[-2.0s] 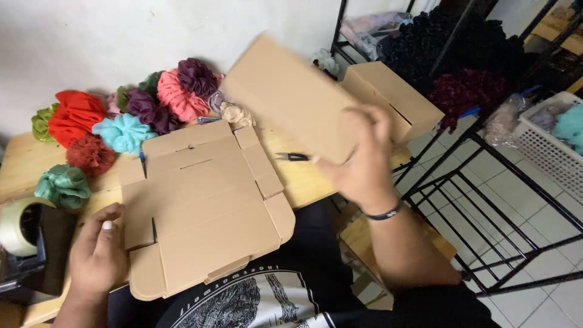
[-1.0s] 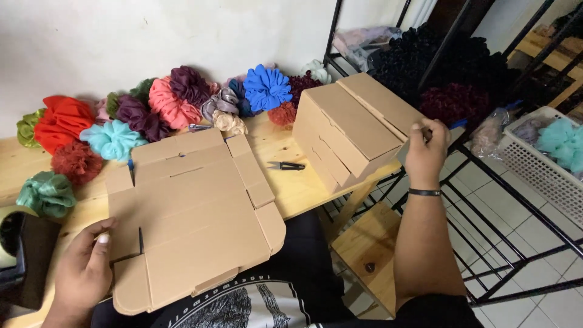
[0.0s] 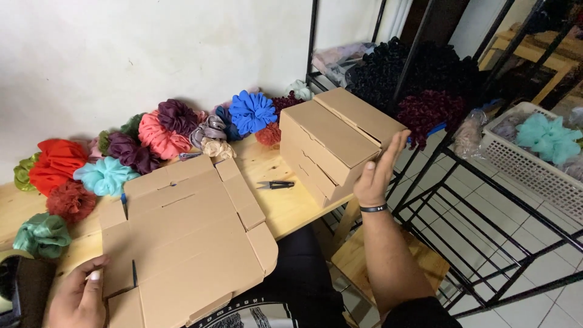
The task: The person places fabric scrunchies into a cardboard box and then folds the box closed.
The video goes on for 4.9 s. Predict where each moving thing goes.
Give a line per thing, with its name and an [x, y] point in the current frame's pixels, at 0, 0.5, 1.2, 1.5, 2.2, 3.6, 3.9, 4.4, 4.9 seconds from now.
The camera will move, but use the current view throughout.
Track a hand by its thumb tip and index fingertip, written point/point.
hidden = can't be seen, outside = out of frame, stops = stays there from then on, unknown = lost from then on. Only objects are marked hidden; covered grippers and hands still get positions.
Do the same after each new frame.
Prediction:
dark purple scrunchie: [133, 152] [133, 152] [133, 152] [133, 152] [133, 152] [124, 139] [138, 208] [180, 257] [163, 248]
black thread snips: [276, 184] [276, 184] [276, 184] [276, 184] [276, 184] [272, 193] [284, 183] [212, 215] [217, 207]
left hand: [97, 273]/[104, 260] [100, 273]/[103, 259] [105, 271]/[106, 260] [107, 272]/[107, 260] [112, 272]/[101, 258] [127, 146]/[121, 147] [129, 204]/[113, 198] [183, 282]/[166, 247] [176, 278]/[145, 233]
right hand: [373, 163]/[399, 135] [369, 160]/[390, 130] [369, 163]/[382, 135] [357, 172]/[356, 160] [265, 201]/[258, 184] [276, 193]/[273, 187] [283, 194]/[280, 190] [187, 240]/[195, 233] [197, 224]/[193, 223]

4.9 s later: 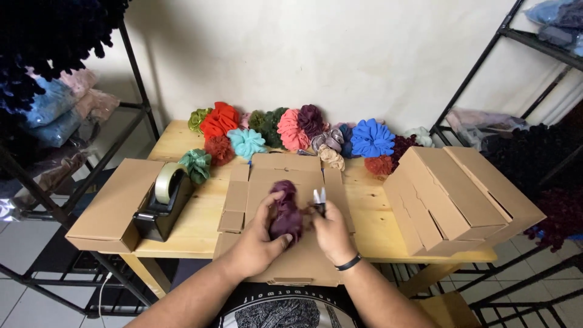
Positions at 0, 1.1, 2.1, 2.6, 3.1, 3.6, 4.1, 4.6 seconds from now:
dark purple scrunchie: [285, 211] [286, 218] [288, 221] [291, 227] [289, 225] [290, 228] [284, 219] [286, 216]
black thread snips: [320, 203] hidden [307, 237] [315, 216] hidden hidden hidden hidden
left hand: [289, 238]/[284, 193] [286, 239]/[291, 230] [283, 232]/[276, 220] [293, 250]/[300, 239] [278, 250]/[296, 218] [292, 241]/[294, 214] [286, 243]/[294, 224] [287, 237]/[294, 213]
right hand: [310, 207]/[306, 205] [313, 229]/[295, 213] [287, 246]/[293, 227] [311, 220]/[304, 221] [300, 231]/[293, 228] [291, 238]/[292, 231] [310, 225]/[297, 223] [288, 247]/[288, 231]

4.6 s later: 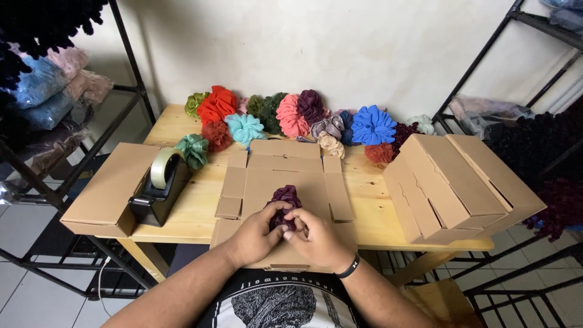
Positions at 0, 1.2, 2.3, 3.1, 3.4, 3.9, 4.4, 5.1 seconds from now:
black thread snips: hidden hidden hidden [314, 220] [315, 223] [302, 230] [313, 228] [315, 220]
left hand: [286, 227]/[293, 203] [281, 226]/[289, 210] [285, 226]/[296, 221] [289, 231]/[295, 217] [283, 228]/[297, 212] [284, 226]/[295, 207] [290, 229]/[296, 218] [292, 234]/[296, 219]
right hand: [287, 237]/[287, 220] [296, 229]/[282, 222] [299, 217]/[287, 214] [305, 217]/[304, 218] [307, 221]/[298, 216] [291, 231]/[291, 224] [304, 225]/[296, 219] [305, 215]/[306, 218]

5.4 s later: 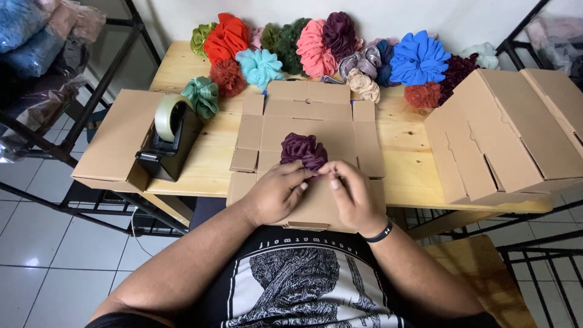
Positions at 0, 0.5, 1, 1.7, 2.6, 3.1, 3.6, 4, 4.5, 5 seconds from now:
dark purple scrunchie: [303, 154] [305, 161] [306, 157] [310, 158] [309, 156] [304, 159] [303, 158] [297, 155] [300, 189] [296, 112]
black thread snips: [336, 178] [332, 182] [335, 179] [340, 175] [341, 174] [343, 177] [346, 180] [340, 181] [333, 181] [366, 165]
left hand: [304, 184]/[314, 177] [300, 185]/[313, 162] [302, 192]/[313, 179] [314, 203]/[311, 193] [313, 210]/[320, 189] [311, 202]/[313, 164] [314, 205]/[326, 177] [306, 194]/[310, 157] [291, 166]/[293, 155] [263, 163]/[262, 146]
right hand: [331, 175]/[321, 170] [315, 185]/[319, 171] [327, 174]/[313, 174] [327, 170]/[329, 174] [332, 172]/[330, 169] [324, 177]/[313, 186] [335, 172]/[327, 168] [335, 173]/[321, 169] [307, 183]/[304, 184] [372, 148]/[377, 129]

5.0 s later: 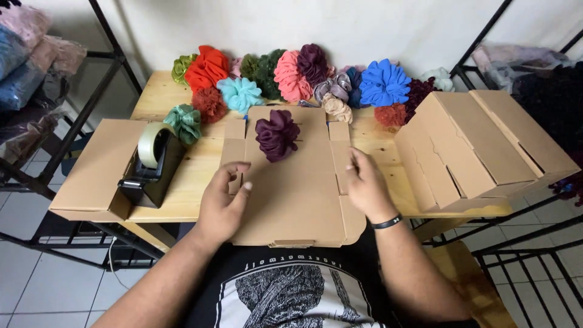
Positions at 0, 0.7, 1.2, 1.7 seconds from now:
dark purple scrunchie: [277, 135] [260, 120] [287, 165] [271, 161]
black thread snips: [345, 181] [374, 163] [351, 157] [324, 166]
left hand: [248, 184]/[246, 168] [278, 148]/[279, 118] [283, 187]/[290, 175] [247, 150]/[252, 153]
right hand: [350, 165]/[352, 148] [373, 167]/[375, 147] [349, 162]/[344, 146] [383, 137]/[379, 135]

